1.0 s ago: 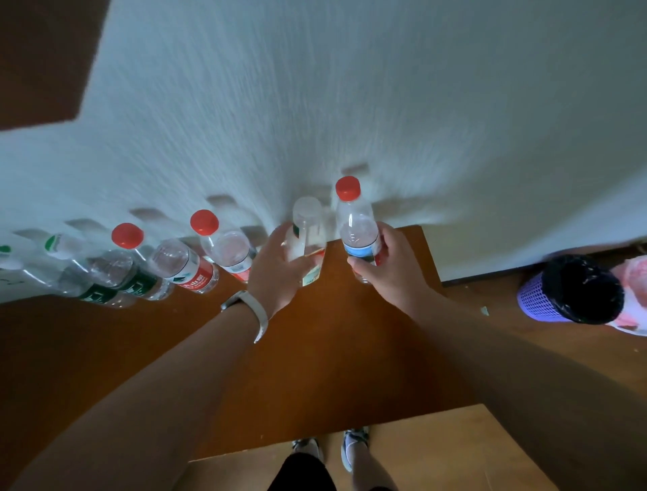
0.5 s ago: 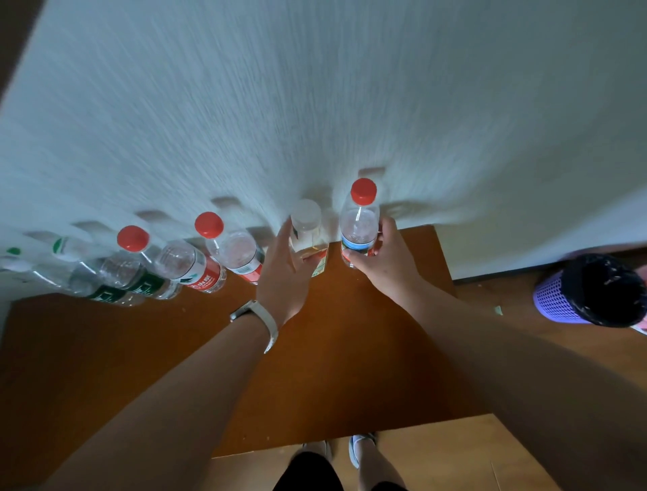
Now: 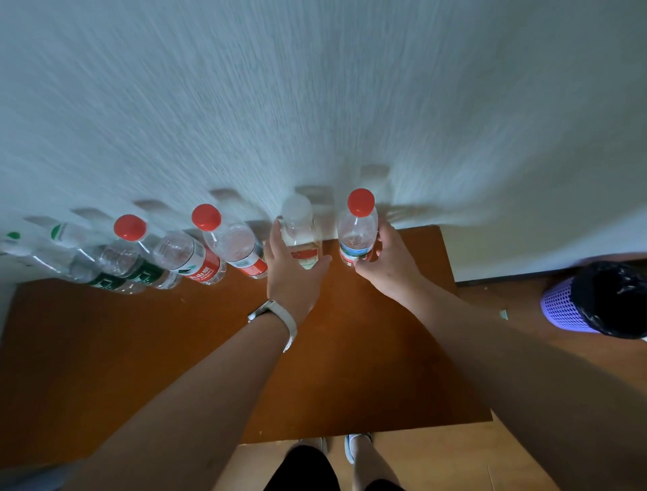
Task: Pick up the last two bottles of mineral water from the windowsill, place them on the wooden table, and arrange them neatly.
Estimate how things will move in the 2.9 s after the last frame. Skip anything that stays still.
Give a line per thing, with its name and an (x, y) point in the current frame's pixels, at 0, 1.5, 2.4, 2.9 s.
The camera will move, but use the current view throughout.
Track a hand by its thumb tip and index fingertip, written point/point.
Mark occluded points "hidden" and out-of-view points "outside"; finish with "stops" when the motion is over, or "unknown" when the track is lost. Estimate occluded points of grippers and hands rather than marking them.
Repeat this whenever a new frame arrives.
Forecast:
red-capped water bottle with blue and red label: (357, 229) (346, 233) (333, 235) (337, 232)
clear square bottle with white cap: (301, 232) (291, 242) stops
left hand: (328, 252)/(278, 220) (222, 228)/(188, 220) (228, 217)/(201, 200) (224, 218)/(198, 202)
right hand: (351, 261)/(359, 223) (337, 244)/(363, 198) (320, 222)/(331, 194) (326, 214)/(337, 193)

